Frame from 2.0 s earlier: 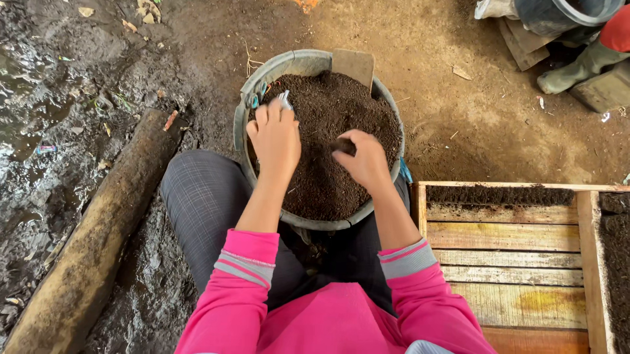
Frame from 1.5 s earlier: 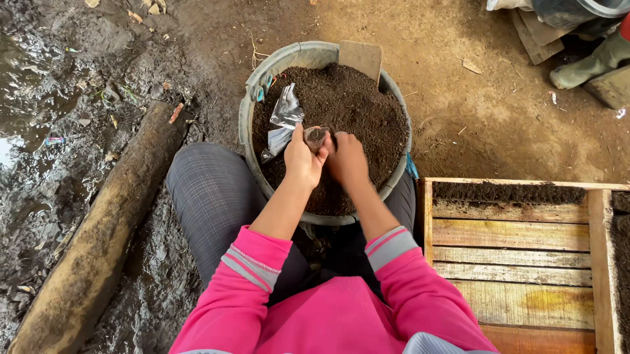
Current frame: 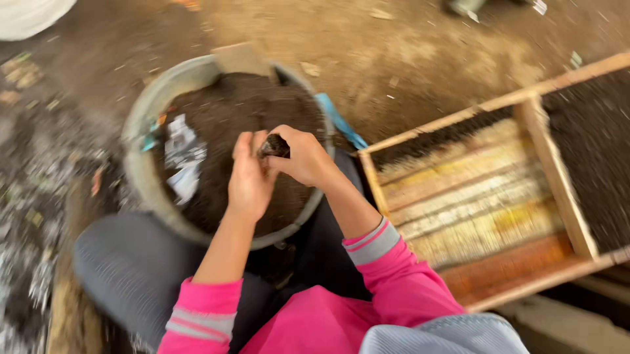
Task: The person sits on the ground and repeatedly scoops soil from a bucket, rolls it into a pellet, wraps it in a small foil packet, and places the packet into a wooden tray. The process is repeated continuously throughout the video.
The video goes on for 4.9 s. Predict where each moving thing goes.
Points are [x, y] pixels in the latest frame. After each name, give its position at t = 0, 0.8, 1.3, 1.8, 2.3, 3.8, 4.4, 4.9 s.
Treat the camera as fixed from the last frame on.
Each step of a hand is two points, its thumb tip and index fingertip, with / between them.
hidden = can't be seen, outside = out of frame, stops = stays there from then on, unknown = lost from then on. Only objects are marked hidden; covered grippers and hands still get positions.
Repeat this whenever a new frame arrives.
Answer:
small clear plastic bag: [276, 147] [520, 105] hidden hidden hidden hidden hidden hidden
small clear plastic bag: [185, 152] [185, 152] [185, 152] [185, 152] [225, 144] [252, 148] [236, 150] [227, 152]
left hand: [260, 147]/[258, 142] [394, 173]/[418, 150] [389, 171]/[396, 143] [133, 156]/[112, 143] [208, 150]/[207, 144] [250, 169]/[247, 156] [206, 146]/[229, 147] [198, 148]/[224, 153]
right hand: [271, 160]/[271, 134] [515, 110]/[515, 106] [476, 92]/[492, 71] [212, 139]/[218, 138] [232, 144]/[233, 143] [253, 115]/[250, 127] [227, 162]/[230, 135] [239, 150]/[244, 156]

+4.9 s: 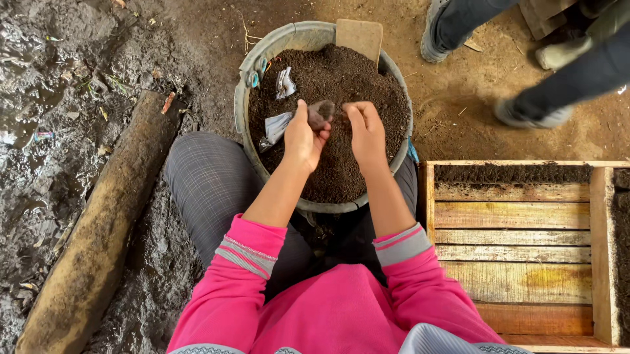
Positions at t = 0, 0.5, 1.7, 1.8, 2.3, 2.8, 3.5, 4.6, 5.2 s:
small clear plastic bag: [320, 114] [331, 122] [326, 122] [330, 119] [332, 117] [572, 185] [606, 172] hidden hidden
small clear plastic bag: hidden hidden hidden hidden hidden hidden hidden [286, 119] [312, 102]
left hand: [301, 100]/[320, 114] [315, 102]/[335, 127] [306, 97]/[323, 119] [308, 98]/[329, 119] [326, 106]/[329, 107] [454, 200]/[473, 173] [453, 186]/[486, 173] [280, 115]/[276, 120] [311, 106]/[307, 107]
right hand: [341, 114]/[341, 122] [372, 92]/[365, 98] [346, 121]/[339, 113] [345, 111]/[337, 100] [327, 127]/[335, 101] [560, 184]/[570, 184] [605, 172]/[607, 169] [315, 112]/[323, 127] [322, 117]/[322, 113]

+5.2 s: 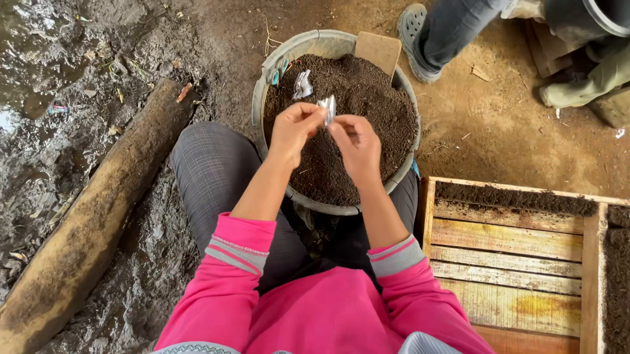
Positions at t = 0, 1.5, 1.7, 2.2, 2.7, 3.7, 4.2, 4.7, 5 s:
small clear plastic bag: [327, 109] [351, 130] [344, 134] [327, 114] [327, 125] [332, 115] [503, 195] [611, 214] [603, 213]
left hand: [325, 113]/[321, 113] [347, 141]/[350, 131] [344, 136]/[348, 127] [310, 103]/[324, 116] [323, 104]/[329, 120] [317, 112]/[328, 109] [436, 187]/[447, 165] [463, 229]/[490, 210] [457, 223]/[484, 204]
right hand: [335, 124]/[335, 121] [378, 98]/[369, 108] [361, 139]/[363, 119] [327, 114]/[336, 96] [355, 118]/[352, 129] [322, 122]/[333, 93] [493, 201]/[507, 192] [607, 223]/[619, 215] [600, 214]/[612, 213]

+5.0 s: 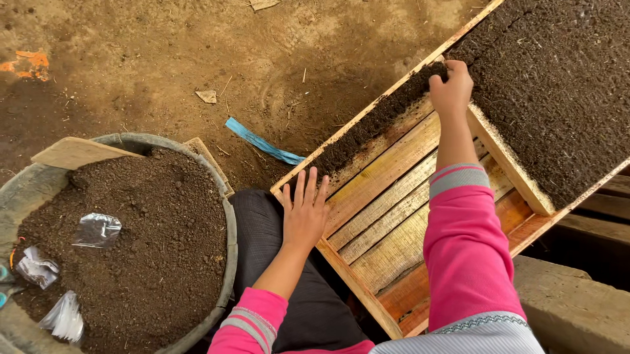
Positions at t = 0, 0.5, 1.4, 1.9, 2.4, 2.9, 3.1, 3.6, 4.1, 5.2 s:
small clear plastic bag: [97, 230] [97, 230] [97, 230] [100, 248] [95, 278] [43, 277] [45, 277] [51, 278] [80, 266] [67, 288]
left hand: [327, 206]/[327, 177] [339, 181]/[355, 162] [35, 299]/[5, 291] [52, 294]/[57, 278] [36, 326]/[24, 333] [7, 324]/[8, 309] [10, 322]/[18, 310] [8, 323]/[14, 309] [38, 305]/[40, 294] [8, 323]/[27, 313]
right hand: [437, 76]/[447, 63] [443, 74]/[445, 70] [135, 203]/[118, 192] [75, 265]/[83, 263] [79, 285]/[79, 279] [111, 245]/[99, 241] [120, 228]/[96, 219] [116, 226]/[119, 227] [130, 252]/[140, 231] [81, 304]/[71, 283]

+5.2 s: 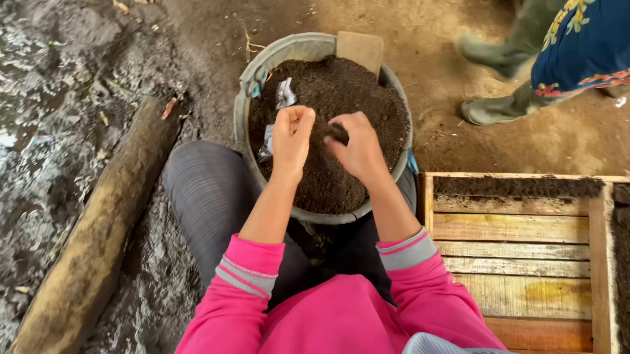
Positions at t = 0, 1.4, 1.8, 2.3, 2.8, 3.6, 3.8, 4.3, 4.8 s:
small clear plastic bag: [317, 126] [325, 136] [344, 125] [587, 222] [610, 182] hidden hidden hidden hidden
small clear plastic bag: hidden hidden hidden hidden hidden hidden [286, 123] [287, 125] [313, 129]
left hand: [312, 116]/[314, 120] [309, 116]/[331, 133] [332, 118]/[335, 120] [462, 218]/[485, 192] [449, 206]/[474, 187] [283, 122]/[273, 103] [281, 127]/[278, 128] [284, 133]/[286, 134] [305, 132]/[303, 126]
right hand: [326, 142]/[329, 125] [349, 86]/[343, 99] [339, 138]/[343, 117] [569, 220]/[589, 221] [603, 188]/[618, 179] [339, 119]/[340, 100] [307, 116]/[311, 117] [336, 143]/[335, 135] [329, 127]/[327, 125]

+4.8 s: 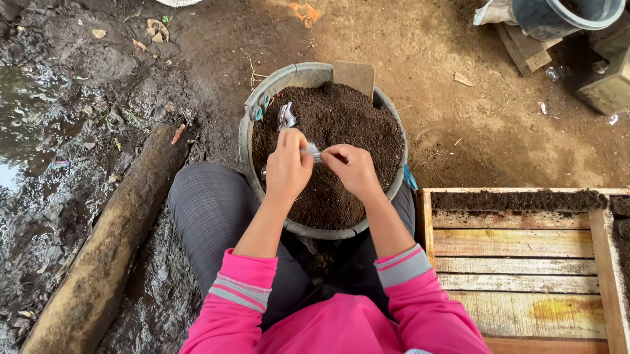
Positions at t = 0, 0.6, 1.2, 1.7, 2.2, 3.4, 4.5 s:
small clear plastic bag: [312, 152] [333, 156] [330, 151] [338, 161] [336, 162] [311, 157] [338, 150]
left hand: [304, 155]/[302, 150] [321, 151]/[326, 141] [321, 150]/[322, 140] [334, 162]/[337, 153] [333, 168]/[333, 158] [295, 139]/[315, 157] [333, 143]/[333, 137]
right hand: [327, 151]/[325, 149] [371, 138]/[357, 135] [375, 152]/[362, 149] [381, 142]/[369, 139] [345, 157]/[339, 131] [332, 150]/[333, 162] [334, 159]/[342, 135]

